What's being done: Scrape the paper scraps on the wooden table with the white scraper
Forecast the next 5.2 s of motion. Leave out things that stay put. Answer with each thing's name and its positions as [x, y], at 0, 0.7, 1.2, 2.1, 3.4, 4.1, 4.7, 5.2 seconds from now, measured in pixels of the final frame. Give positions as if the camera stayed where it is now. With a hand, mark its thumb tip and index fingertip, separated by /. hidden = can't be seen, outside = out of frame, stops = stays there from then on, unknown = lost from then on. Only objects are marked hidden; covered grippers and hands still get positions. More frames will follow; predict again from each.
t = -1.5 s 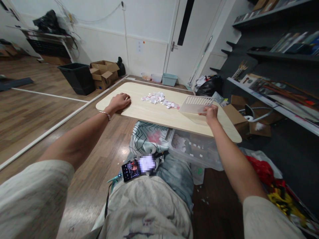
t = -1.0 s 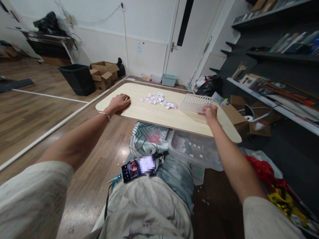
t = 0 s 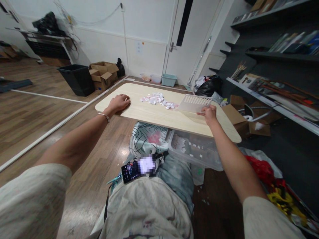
left hand: [129, 101]/[129, 100] [117, 135]/[118, 129] [126, 158]/[109, 164] [135, 169]/[130, 164] stops

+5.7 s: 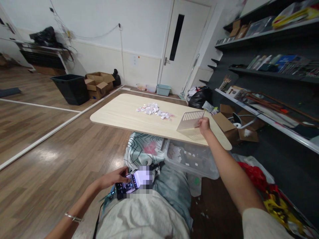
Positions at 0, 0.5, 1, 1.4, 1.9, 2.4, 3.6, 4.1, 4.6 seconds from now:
white slotted plastic scraper: [190, 121] [193, 125] [191, 113] [188, 116] [188, 116] [188, 116] [185, 126] [183, 126] [180, 127]
left hand: [130, 182]/[125, 176] [130, 181]/[125, 176] [130, 181]/[125, 176] [130, 181]/[124, 177] [131, 179]/[124, 177] [120, 146]/[118, 150] [135, 111]/[134, 110] stops

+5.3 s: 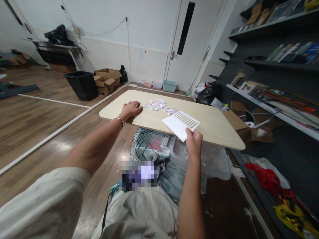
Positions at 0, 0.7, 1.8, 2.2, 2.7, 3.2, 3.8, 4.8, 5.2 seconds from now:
white slotted plastic scraper: [181, 125] [182, 126] [181, 127] [177, 125] [175, 125] [178, 118] [177, 120] [177, 121] [182, 118]
right hand: [185, 127]/[182, 130] [186, 128]/[185, 132] [188, 127]/[187, 132] [183, 125]/[185, 136] [180, 127]/[182, 137] [184, 123]/[181, 126] [184, 124]/[181, 131] [183, 124]/[181, 131] [186, 124]/[183, 126]

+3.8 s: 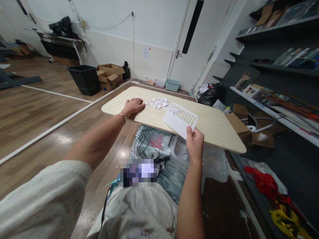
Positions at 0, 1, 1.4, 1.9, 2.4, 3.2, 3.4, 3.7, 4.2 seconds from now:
white slotted plastic scraper: [180, 119] [180, 121] [185, 118] [180, 123] [181, 118] [182, 123] [179, 124] [184, 126] [189, 124]
right hand: [187, 124]/[184, 131] [187, 124]/[184, 131] [189, 124]/[186, 126] [187, 128]/[188, 125] [186, 125]/[186, 123] [189, 126]/[190, 127] [186, 127]/[188, 127] [191, 127]/[193, 128] [196, 126]/[198, 128]

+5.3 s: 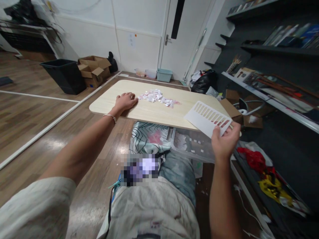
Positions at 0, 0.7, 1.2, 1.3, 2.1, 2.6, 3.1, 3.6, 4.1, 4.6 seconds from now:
white slotted plastic scraper: [208, 119] [215, 121] [198, 107] [195, 106] [195, 109] [191, 104] [192, 114] [192, 117] [191, 117] [200, 122]
right hand: [213, 127]/[223, 122] [232, 127]/[225, 123] [203, 111]/[195, 105] [201, 110]/[193, 104] [200, 111]/[198, 113] [200, 108]/[196, 109] [203, 113]/[200, 115] [204, 119]/[197, 120] [192, 120]/[188, 118] [192, 117]/[197, 116]

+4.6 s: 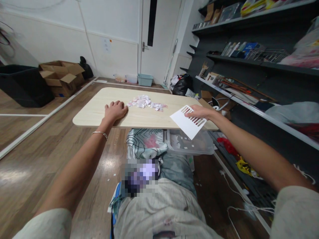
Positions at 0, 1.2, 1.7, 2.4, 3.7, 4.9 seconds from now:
white slotted plastic scraper: [188, 121] [182, 120] [172, 128] [171, 126] [188, 112] [178, 111]
right hand: [181, 118]/[185, 116] [176, 117]/[180, 116] [167, 125]/[169, 123] [163, 124]/[168, 122] [183, 112]/[184, 109] [185, 115]/[185, 115]

